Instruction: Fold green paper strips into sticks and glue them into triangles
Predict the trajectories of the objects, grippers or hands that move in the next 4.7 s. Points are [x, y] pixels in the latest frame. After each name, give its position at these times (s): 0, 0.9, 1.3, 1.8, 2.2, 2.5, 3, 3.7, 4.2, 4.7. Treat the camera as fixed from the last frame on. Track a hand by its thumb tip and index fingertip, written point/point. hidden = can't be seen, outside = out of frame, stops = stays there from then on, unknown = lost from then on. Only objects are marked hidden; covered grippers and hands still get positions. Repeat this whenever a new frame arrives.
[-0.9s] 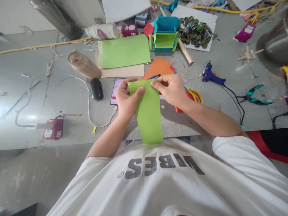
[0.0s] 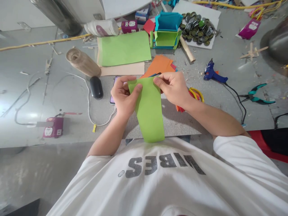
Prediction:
green paper sheet: [149, 110] [153, 107] [154, 107] [159, 105] [160, 102] [158, 102] [161, 101] [158, 97] [151, 103] [153, 112]
left hand: [144, 83]/[132, 81] [136, 76]/[128, 76] [141, 75]/[132, 86] [144, 77]/[138, 90] [147, 80]/[142, 92] [150, 81]/[141, 93] [154, 88]/[146, 97] [155, 87]/[145, 96] [140, 76]/[139, 90] [157, 84]/[147, 93]
right hand: [145, 76]/[156, 89] [151, 71]/[159, 81] [151, 70]/[159, 80] [155, 68]/[160, 77] [156, 65]/[162, 74] [156, 66]/[163, 72] [160, 61]/[165, 71] [163, 57]/[168, 70] [154, 65]/[161, 77] [145, 79]/[156, 77]

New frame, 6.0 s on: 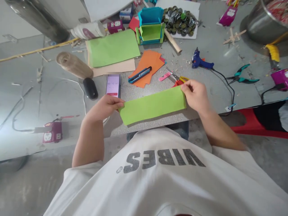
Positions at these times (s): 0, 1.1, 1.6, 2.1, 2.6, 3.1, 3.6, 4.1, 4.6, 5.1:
green paper sheet: [153, 106] [153, 117] [151, 115] [150, 113] [133, 117] [131, 118] [132, 119] [134, 118] [135, 115] [138, 112]
small flat pink tool: [165, 77] [165, 77] [165, 77] [165, 77] [158, 84] [151, 91] [145, 95] [147, 90] [143, 103] [146, 109]
left hand: [128, 104]/[121, 108] [151, 115]/[148, 112] [153, 115]/[144, 101] [148, 106]/[137, 93] [146, 110]/[143, 96] [147, 116]/[145, 103] [147, 120]/[142, 108] [145, 107]/[142, 98] [137, 99]/[142, 95] [143, 102]/[139, 92]
right hand: [177, 84]/[181, 90] [154, 115]/[147, 108] [152, 115]/[146, 105] [156, 118]/[156, 110] [163, 81]/[158, 84] [153, 91]/[152, 92] [144, 97]/[146, 100] [147, 88]/[148, 91] [142, 102]/[144, 104] [144, 107]/[146, 109]

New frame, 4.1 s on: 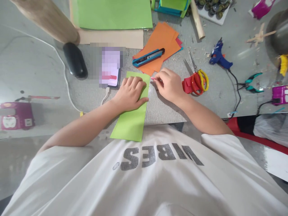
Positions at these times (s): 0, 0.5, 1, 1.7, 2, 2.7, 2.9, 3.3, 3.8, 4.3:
green paper sheet: [133, 110] [134, 107] [137, 104] [139, 99] [139, 98] [139, 95] [139, 95] [138, 95] [138, 95] [142, 100]
small flat pink tool: [153, 80] [147, 95] [149, 103] [155, 110] [157, 115] [160, 100] [158, 100] [156, 107] [166, 119] [171, 119]
left hand: [148, 99]/[144, 88] [139, 89]/[145, 84] [146, 93]/[142, 79] [150, 89]/[143, 72] [154, 96]/[145, 74] [155, 97]/[153, 83] [155, 97]/[154, 83] [154, 98]/[156, 85] [154, 98]/[155, 85] [159, 112]/[157, 94]
right hand: [153, 77]/[153, 81] [145, 93]/[146, 96] [146, 100]/[148, 101] [152, 107]/[150, 109] [154, 113]/[154, 113] [156, 98]/[159, 98] [153, 98]/[157, 99] [153, 104]/[155, 106] [161, 117]/[166, 117] [167, 117]/[168, 118]

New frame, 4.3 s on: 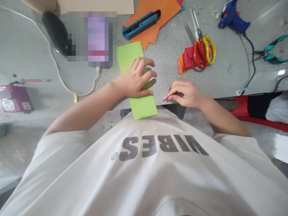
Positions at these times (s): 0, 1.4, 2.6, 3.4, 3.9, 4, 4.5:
green paper sheet: [137, 81] [134, 90] [135, 83] [136, 80] [148, 85] [150, 83] [142, 86]
small flat pink tool: [168, 97] [156, 52] [150, 90] [173, 86] [183, 80] stops
left hand: [156, 93]/[154, 74] [140, 106]/[141, 69] [140, 83]/[129, 60] [140, 81]/[132, 58] [153, 98]/[153, 89] [157, 110]/[157, 97] [141, 89]/[146, 81]
right hand: [165, 97]/[166, 99] [154, 48]/[155, 51] [147, 90]/[152, 91] [169, 86]/[171, 89] [160, 87]/[154, 73] [164, 78]/[156, 60] [159, 77]/[163, 53]

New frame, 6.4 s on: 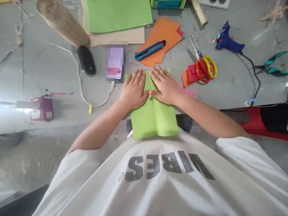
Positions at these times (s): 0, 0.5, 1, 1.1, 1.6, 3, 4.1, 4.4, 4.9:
green paper sheet: [153, 105] [153, 103] [152, 103] [152, 102] [152, 97] [154, 96] [155, 88] [154, 87] [149, 85]
left hand: [150, 91]/[146, 73] [149, 94]/[148, 76] [148, 93]/[147, 76] [149, 93]/[146, 75] [145, 86]/[148, 72] [151, 100]/[151, 84] [154, 104]/[154, 87] stops
right hand: [145, 91]/[146, 72] [149, 92]/[147, 74] [150, 91]/[148, 73] [150, 91]/[148, 74] [149, 85]/[147, 68] [157, 96]/[156, 79] [160, 98]/[158, 80] stops

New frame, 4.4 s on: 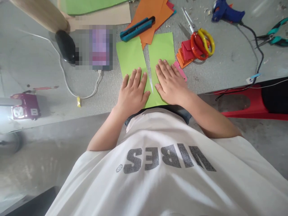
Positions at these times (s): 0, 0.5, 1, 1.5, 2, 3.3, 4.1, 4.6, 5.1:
green paper sheet: [146, 73] [141, 72] [133, 73] [136, 88] [134, 89] [142, 55] [139, 65] [140, 56] [135, 56]
green paper strip: hidden hidden [162, 65] [162, 75] [160, 57] [154, 77] [166, 82] [143, 80] [149, 57]
left hand: [149, 91]/[147, 73] [148, 91]/[146, 73] [144, 91]/[142, 77] [130, 113]/[141, 104] [124, 115]/[138, 108] [140, 81]/[141, 69] [136, 79]/[134, 78] [130, 62]/[132, 60] [131, 42]/[132, 33]
right hand: [155, 85]/[152, 65] [154, 85]/[151, 64] [154, 82]/[151, 71] [171, 100]/[157, 94] [163, 81]/[152, 74] [161, 93]/[142, 91] [161, 105]/[149, 105] [148, 90]/[141, 95] [145, 82]/[139, 71]

